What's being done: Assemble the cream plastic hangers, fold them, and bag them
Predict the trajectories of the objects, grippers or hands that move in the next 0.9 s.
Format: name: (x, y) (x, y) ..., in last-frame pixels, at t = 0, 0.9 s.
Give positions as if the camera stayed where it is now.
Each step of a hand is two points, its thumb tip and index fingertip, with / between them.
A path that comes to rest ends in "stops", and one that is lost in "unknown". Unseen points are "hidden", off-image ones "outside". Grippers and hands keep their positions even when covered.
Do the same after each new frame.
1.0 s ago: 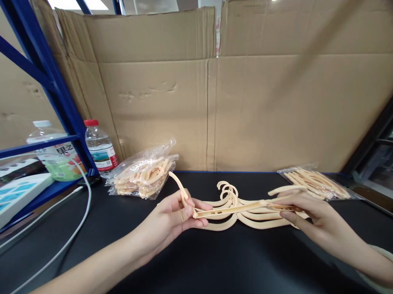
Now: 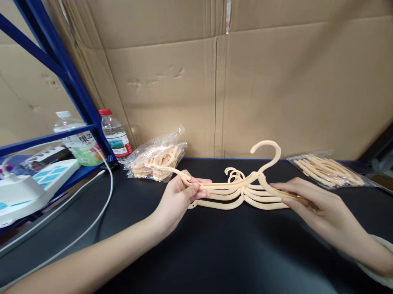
cream plastic folding hanger: (258, 176) (244, 202)
left hand: (206, 183)/(196, 186) (235, 261)/(248, 236)
right hand: (282, 200)/(270, 188) (279, 211)/(274, 218)

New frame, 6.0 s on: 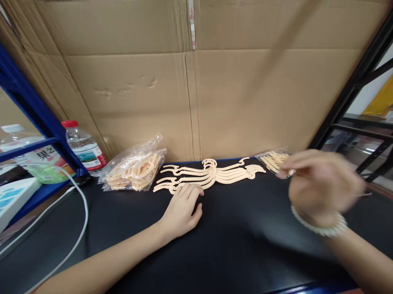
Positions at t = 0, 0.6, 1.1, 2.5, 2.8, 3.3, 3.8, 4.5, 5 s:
cream plastic folding hanger: (214, 178) (214, 176) (219, 180) (217, 181) (216, 180) (211, 173) (211, 172) (208, 168) (214, 209)
left hand: (198, 204)/(204, 199) (194, 211)/(202, 206) (195, 210)/(202, 208) (180, 188)/(168, 173) (195, 199)/(199, 187) (190, 190)/(191, 187) (189, 189)/(190, 186) (188, 187)/(186, 183) (198, 192)/(191, 192)
right hand: (294, 163)/(276, 172) (238, 181)/(232, 180) (238, 181)/(239, 183) (240, 191)/(237, 193) (236, 192)/(233, 192) (241, 182)/(240, 182) (249, 177)/(242, 173) (243, 179)/(244, 168) (235, 182)/(237, 183)

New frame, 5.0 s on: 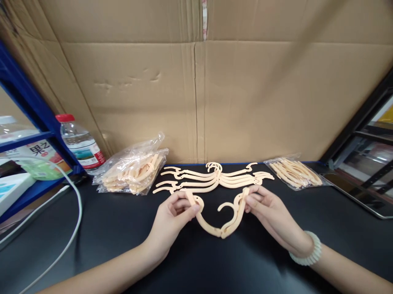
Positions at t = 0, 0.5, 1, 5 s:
cream plastic folding hanger: (222, 232) (215, 240) (222, 239) (218, 231)
left hand: (202, 204)/(193, 203) (209, 214)/(200, 208) (216, 227)/(209, 213) unknown
right hand: (246, 196)/(247, 196) (232, 246)/(214, 223) (237, 253)/(217, 219) (242, 201)/(233, 182)

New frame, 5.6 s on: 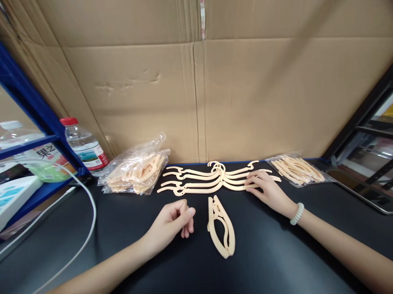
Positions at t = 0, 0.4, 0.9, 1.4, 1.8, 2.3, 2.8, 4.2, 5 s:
cream plastic folding hanger: (222, 182) (225, 177) (228, 180) (217, 181) (217, 182) (218, 182) (219, 210) (218, 217) (215, 226)
left hand: (198, 209)/(182, 223) (195, 204)/(186, 215) (189, 202)/(178, 178) (188, 200)/(189, 191) (187, 201)/(188, 190) (188, 201)/(189, 191) (186, 198)/(184, 192) (205, 217)/(205, 210) (207, 217)/(207, 209)
right hand: (247, 186)/(246, 188) (254, 182)/(254, 182) (254, 190)/(249, 189) (255, 193)/(246, 191) (271, 188)/(258, 184) (266, 190)/(253, 186) (257, 191)/(249, 182) (238, 237)/(219, 213) (240, 251)/(219, 226)

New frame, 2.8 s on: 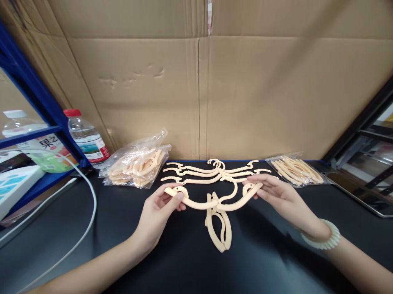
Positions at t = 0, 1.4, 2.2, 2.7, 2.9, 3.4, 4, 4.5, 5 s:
cream plastic folding hanger: (219, 225) (219, 225) (219, 225) (219, 225) (219, 225) (219, 225) (219, 224) (224, 221) (226, 215)
cream plastic folding hanger: (217, 206) (215, 211) (212, 220) (210, 219) (210, 222) (199, 219) (192, 228) (200, 219) (205, 211)
left hand: (185, 192)/(183, 187) (203, 211)/(203, 204) (205, 211)/(206, 204) (203, 209)/(202, 203) (204, 211)/(203, 203) (195, 206)/(191, 200) (191, 231)/(196, 215) (198, 249)/(205, 232) (201, 231)/(210, 213)
right hand: (255, 189)/(247, 180) (235, 231)/(217, 208) (236, 245)/(216, 220) (237, 244)/(219, 217) (236, 254)/(218, 221) (236, 227)/(223, 204) (237, 237)/(221, 234) (237, 240)/(221, 238) (246, 203)/(234, 192)

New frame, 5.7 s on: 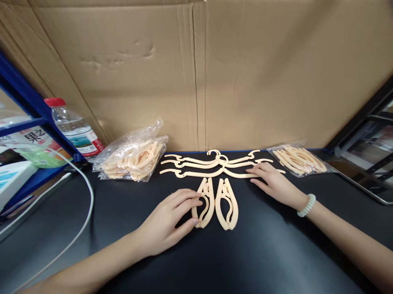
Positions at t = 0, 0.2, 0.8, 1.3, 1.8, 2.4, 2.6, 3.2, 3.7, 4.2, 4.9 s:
cream plastic folding hanger: (223, 169) (223, 168) (227, 162) (212, 177) (213, 177) (211, 170) (217, 202) (221, 237) (217, 227) (216, 232) (215, 245)
left hand: (194, 217)/(206, 205) (191, 212)/(202, 202) (179, 188)/(171, 167) (183, 193)/(185, 190) (183, 193)/(183, 192) (183, 190)/(180, 188) (184, 193)/(177, 198) (209, 223)/(201, 225) (207, 223)/(197, 227) (207, 230)/(202, 237) (207, 223)/(205, 223)
right hand: (252, 179)/(246, 174) (252, 177)/(250, 179) (257, 175)/(250, 169) (249, 186)/(243, 180) (253, 179)/(253, 175) (253, 185)/(248, 171) (255, 184)/(247, 173) (237, 230)/(239, 225) (234, 247)/(215, 222) (233, 261)/(213, 232) (238, 281)/(218, 231)

